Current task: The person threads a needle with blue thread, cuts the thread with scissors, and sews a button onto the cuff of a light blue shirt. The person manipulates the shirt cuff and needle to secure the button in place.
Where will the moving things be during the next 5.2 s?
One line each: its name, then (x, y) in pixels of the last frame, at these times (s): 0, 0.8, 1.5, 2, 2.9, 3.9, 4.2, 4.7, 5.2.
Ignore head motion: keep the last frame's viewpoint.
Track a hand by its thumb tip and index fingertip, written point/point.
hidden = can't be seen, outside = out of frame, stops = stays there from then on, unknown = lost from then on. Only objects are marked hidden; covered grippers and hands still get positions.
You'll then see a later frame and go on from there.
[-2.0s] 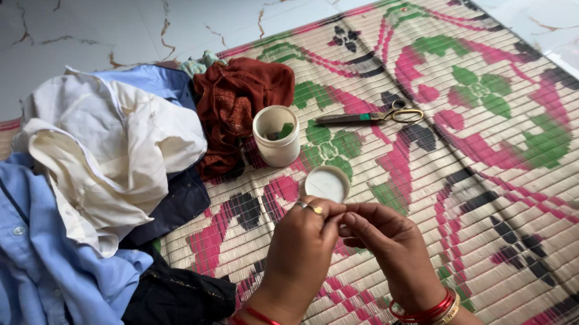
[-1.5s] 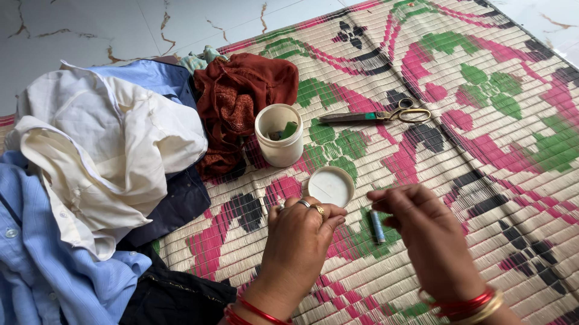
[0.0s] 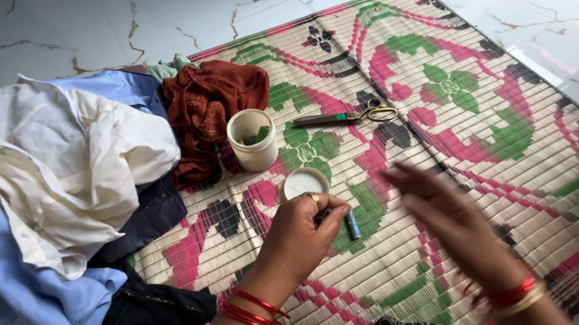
sewing needle with thread: hidden hidden (309, 187) (307, 179) hidden hidden (320, 184) (310, 178) (314, 188)
left hand: (344, 210)/(345, 213) (331, 196)/(335, 198) (299, 191)/(303, 191) (288, 178)/(296, 182) (316, 185)/(316, 190) (329, 195)/(330, 193) (316, 189)/(316, 189) (300, 185)/(302, 183) (304, 190)/(306, 191)
right hand: (409, 203)/(397, 172) (417, 171)/(404, 171) (545, 142)/(541, 148) (511, 146)/(508, 153) (446, 148)/(476, 113) (367, 190)/(358, 192) (395, 170)/(385, 170) (463, 133)/(460, 136) (454, 155)/(451, 158)

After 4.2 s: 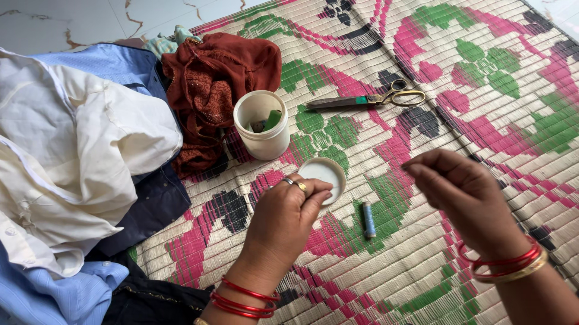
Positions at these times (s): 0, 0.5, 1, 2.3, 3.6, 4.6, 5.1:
sewing needle with thread: (333, 187) (322, 179) (326, 190) hidden hidden hidden hidden
left hand: (328, 193)/(328, 192) (310, 187)/(312, 184) (314, 192)/(315, 192) (346, 209)/(351, 210) (336, 201)/(337, 204) (342, 210)/(339, 212) (352, 221)/(360, 211)
right hand: (419, 172)/(406, 170) (503, 131)/(498, 134) (485, 153)/(481, 156) (407, 183)/(398, 178) (385, 199)/(379, 164) (365, 204)/(361, 208) (357, 209)/(355, 212)

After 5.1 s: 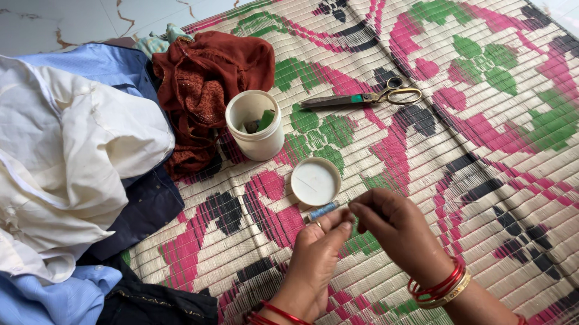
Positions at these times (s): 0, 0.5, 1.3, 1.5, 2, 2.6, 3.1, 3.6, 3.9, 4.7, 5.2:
metal scissors with brass handles: (364, 98) (364, 98) (364, 98) (364, 98) (364, 98) (364, 98) (364, 98) (365, 94) (365, 111) (365, 147) (382, 222)
left hand: (346, 222)/(354, 212) (334, 217)/(341, 219) (323, 212)/(338, 215) (334, 214)/(340, 215) (331, 212)/(335, 215) (345, 213)/(347, 211) (323, 201)/(328, 201) (328, 195)/(332, 197) (327, 197)/(332, 197) (323, 193)/(327, 190) (284, 173)/(287, 172)
right hand: (351, 210)/(350, 213) (343, 230)/(343, 223) (340, 232)/(341, 205) (340, 232)/(343, 191) (352, 221)/(351, 176) (366, 197)/(352, 188) (382, 128)/(380, 111) (404, 119)/(382, 91) (385, 130)/(389, 128) (402, 168)/(386, 195) (457, 260)/(427, 284)

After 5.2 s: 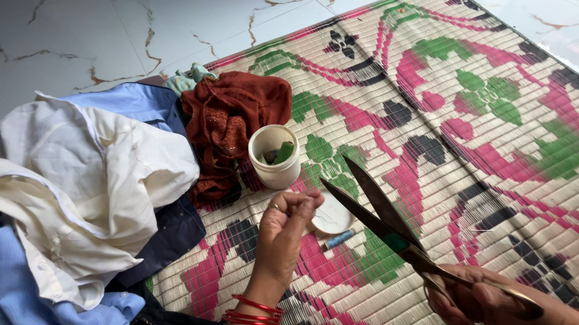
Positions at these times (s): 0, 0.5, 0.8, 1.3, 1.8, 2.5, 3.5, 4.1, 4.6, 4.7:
metal scissors with brass handles: (409, 252) (395, 263) (391, 263) (389, 261) (385, 258) (390, 256) (416, 189) (422, 163) stops
left hand: (309, 201)/(311, 199) (313, 202)/(316, 202) (319, 207)/(323, 209) (326, 218)/(329, 221) (324, 224)/(327, 226) (318, 232)/(327, 227) (325, 218)/(326, 221) (339, 215)/(340, 215) (360, 228)/(360, 226) (361, 229)/(361, 226)
right hand: (481, 289)/(450, 311) (448, 292)/(423, 304) (445, 295)/(425, 313) (432, 309)/(411, 299) (423, 318)/(416, 294) (414, 312)/(408, 279) (420, 223)/(442, 225) (376, 234)/(376, 194) (382, 244)/(371, 246) (385, 237)/(375, 242)

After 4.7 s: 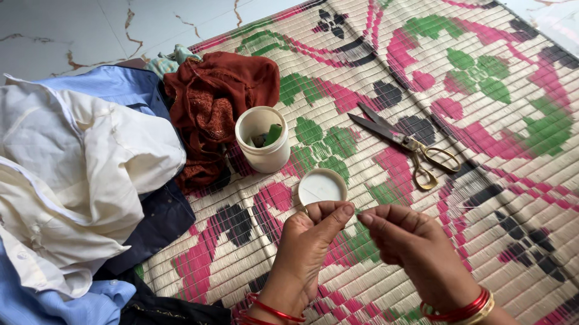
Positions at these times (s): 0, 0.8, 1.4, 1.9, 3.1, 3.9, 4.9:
sewing needle with thread: (356, 212) (351, 209) (351, 201) (343, 210) (347, 210) hidden hidden
left hand: (348, 209)/(348, 206) (348, 215)/(347, 198) (338, 205)/(347, 205) (334, 200)/(341, 192) (337, 213)/(326, 212) (333, 215)/(338, 202) (317, 210)/(313, 209)
right hand: (372, 217)/(362, 222) (362, 212)/(361, 216) (365, 206)/(359, 206) (355, 219)/(349, 216) (361, 214)/(355, 211) (361, 211)/(357, 212) (376, 208)/(367, 205)

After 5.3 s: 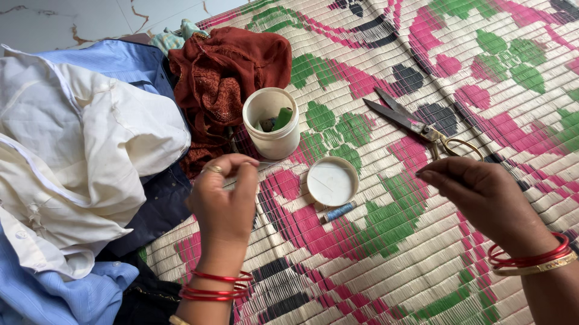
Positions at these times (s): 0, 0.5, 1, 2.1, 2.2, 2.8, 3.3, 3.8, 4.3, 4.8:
small spool of blue thread: (338, 212) (338, 212) (338, 212) (338, 212) (338, 212) (338, 212) (339, 217) (339, 208) (347, 175) (363, 169)
sewing needle with thread: (263, 165) (222, 188) (224, 167) hidden hidden hidden hidden hidden hidden hidden
left hand: (246, 163)/(252, 163) (191, 160)/(201, 160) (181, 160)/(192, 156) (223, 232)/(214, 228) (220, 245)/(214, 242) (308, 206)/(309, 204) (329, 228)/(324, 214) (337, 210)/(332, 200) (335, 181)/(335, 175) (327, 177)/(334, 173)
right hand: (427, 179)/(423, 175) (489, 152)/(483, 150) (488, 157)/(487, 154) (488, 188)/(485, 190) (481, 203)/(482, 204) (422, 174)/(422, 171) (361, 222)/(351, 206) (357, 218)/(353, 204) (356, 208)/(342, 199) (371, 194)/(360, 197)

